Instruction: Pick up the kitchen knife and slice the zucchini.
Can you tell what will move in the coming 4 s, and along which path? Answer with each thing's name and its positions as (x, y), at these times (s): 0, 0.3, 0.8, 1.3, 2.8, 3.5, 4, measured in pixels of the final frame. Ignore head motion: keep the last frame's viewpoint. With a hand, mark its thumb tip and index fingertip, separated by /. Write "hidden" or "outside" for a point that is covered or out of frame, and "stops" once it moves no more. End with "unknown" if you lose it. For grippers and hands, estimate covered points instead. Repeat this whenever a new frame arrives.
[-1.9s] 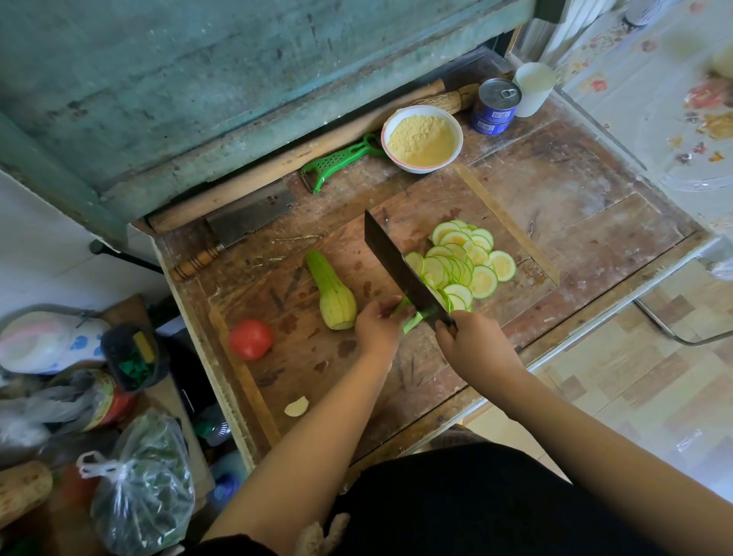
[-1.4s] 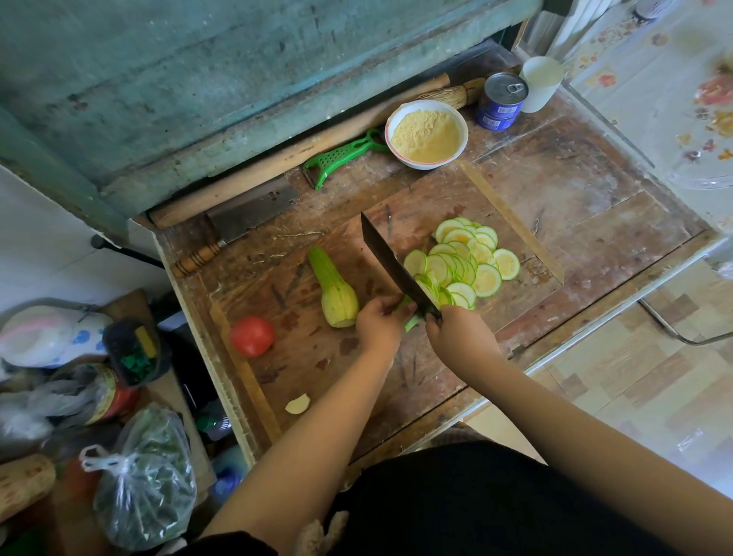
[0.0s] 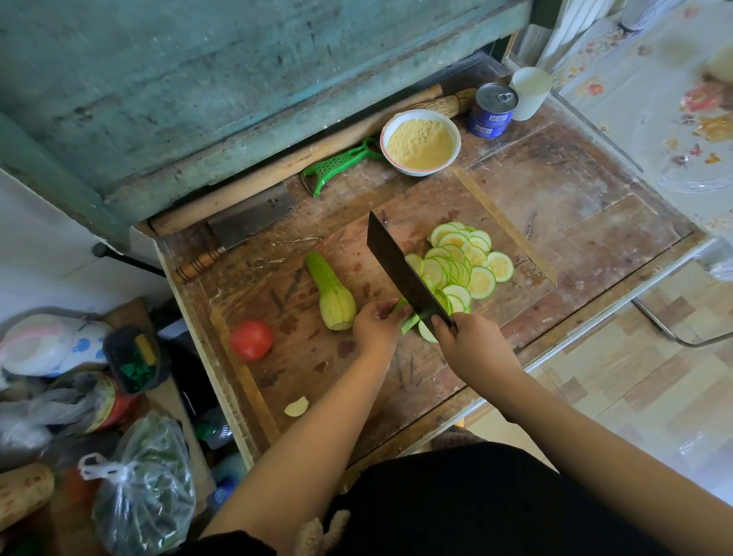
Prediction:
right hand: (434, 315)/(450, 345) (428, 316)/(445, 345) (419, 318)/(431, 341) (432, 318)/(444, 344) (431, 317)/(441, 343) (432, 322)/(444, 349) (420, 317)/(429, 341)

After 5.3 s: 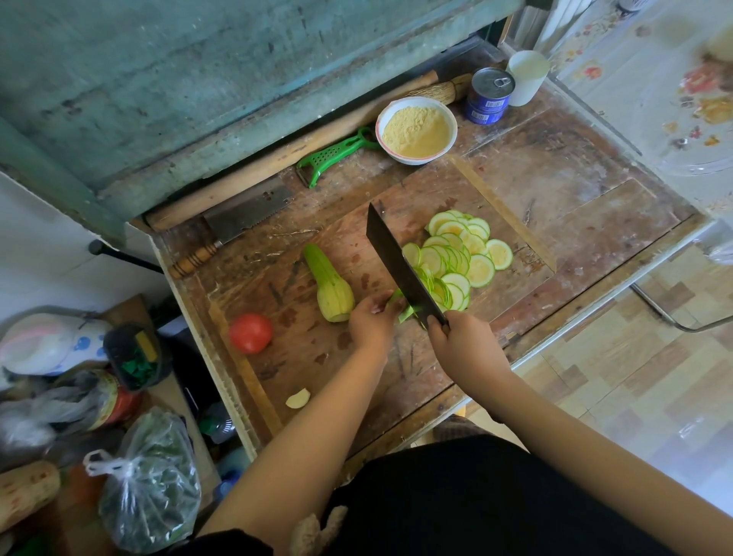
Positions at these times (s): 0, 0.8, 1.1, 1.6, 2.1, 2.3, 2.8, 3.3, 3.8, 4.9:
dark-bladed kitchen cleaver: (403, 267) (393, 257) (399, 264) (399, 268) (388, 263) (391, 266) (402, 270) (400, 274) (386, 265) (401, 274)
right hand: (430, 314)/(442, 342) (419, 304)/(429, 328) (428, 312)/(439, 337) (428, 315)/(438, 337) (414, 306)/(424, 328) (419, 310)/(429, 334) (432, 319)/(443, 341) (429, 320)/(442, 345) (413, 307)/(422, 326) (432, 321)/(442, 342)

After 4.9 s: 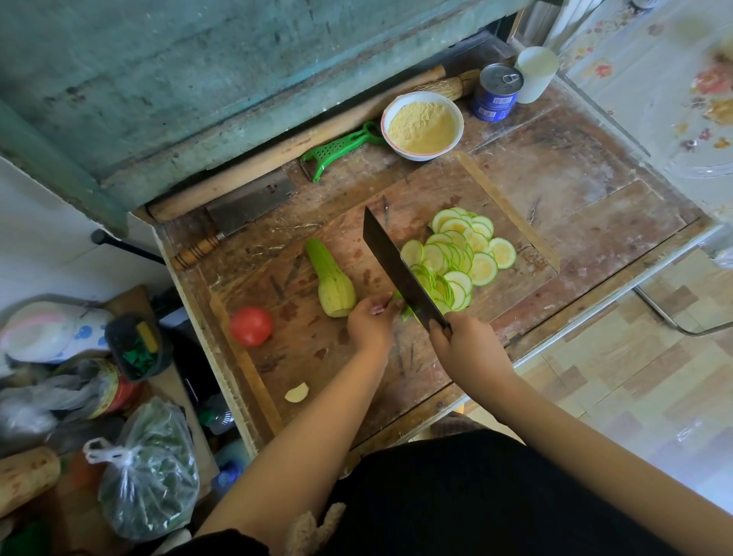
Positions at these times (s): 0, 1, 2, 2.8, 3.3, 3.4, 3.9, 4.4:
dark-bladed kitchen cleaver: (403, 271) (400, 264) (401, 269) (394, 269) (402, 266) (402, 266) (400, 269) (389, 265)
right hand: (433, 318)/(443, 340) (425, 311)/(434, 333) (427, 318)/(437, 338) (421, 315)/(434, 338) (431, 317)/(440, 339) (431, 317)/(440, 338) (429, 318)/(439, 340) (414, 310)/(424, 330)

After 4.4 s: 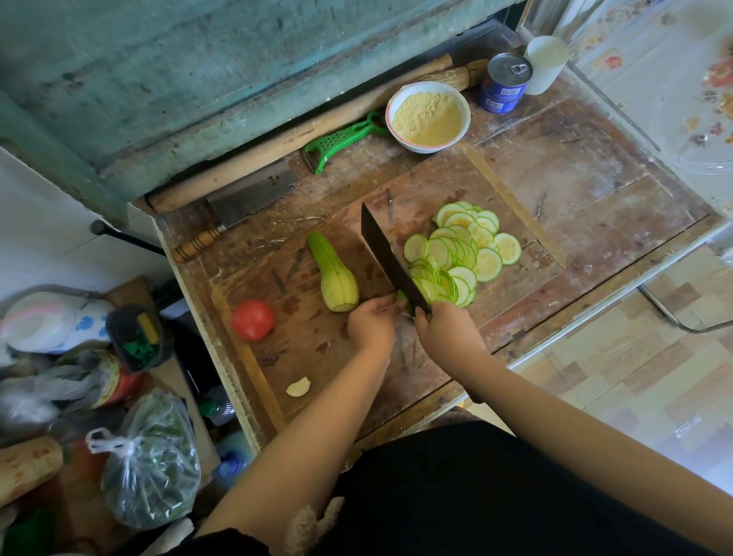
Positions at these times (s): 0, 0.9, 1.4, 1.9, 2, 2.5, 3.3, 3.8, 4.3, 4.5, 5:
right hand: (418, 306)/(428, 326) (432, 312)/(443, 334) (428, 311)/(440, 335) (412, 304)/(422, 326) (416, 304)/(424, 324) (429, 313)/(441, 335) (423, 311)/(436, 334) (407, 303)/(414, 320) (426, 309)/(434, 332) (428, 312)/(436, 335) (423, 307)/(430, 332)

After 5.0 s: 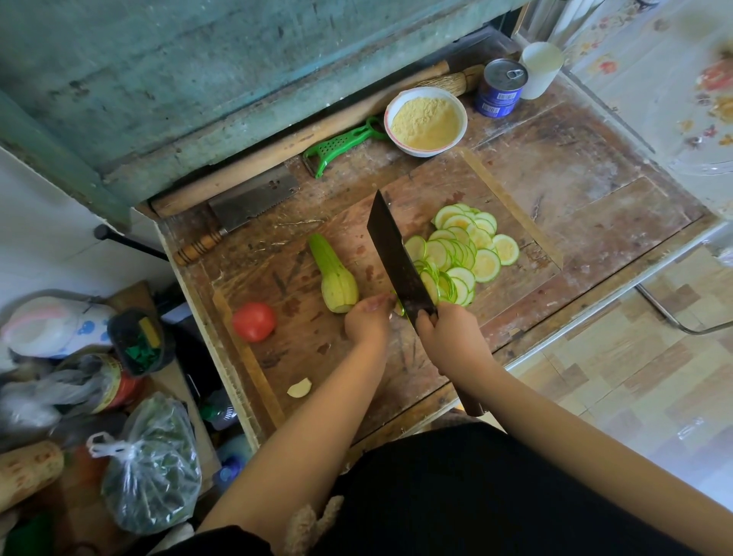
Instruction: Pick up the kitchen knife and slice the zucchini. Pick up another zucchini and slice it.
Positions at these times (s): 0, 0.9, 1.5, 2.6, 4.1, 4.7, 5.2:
dark-bladed kitchen cleaver: (400, 257) (393, 249) (436, 227) (461, 272) (368, 271) (382, 259) (393, 264)
short zucchini piece: (397, 305) (400, 298) (413, 281) hidden hidden hidden hidden
long pale green zucchini: (334, 274) (334, 274) (334, 274) (334, 274) (321, 289) (362, 300) (371, 298)
pile of zucchini slices: (458, 254) (458, 254) (458, 254) (474, 239) (456, 258) stops
left hand: (394, 295)/(389, 296) (400, 288)/(398, 289) (405, 274)/(413, 277) (466, 226)/(462, 225) (345, 317)/(308, 262) (366, 311)/(367, 277) (374, 307)/(377, 286)
right hand: (422, 307)/(430, 331) (416, 297)/(420, 314) (481, 261)/(497, 264) (517, 303)/(519, 280) (398, 309)/(404, 323) (407, 308)/(402, 297) (417, 313)/(413, 302)

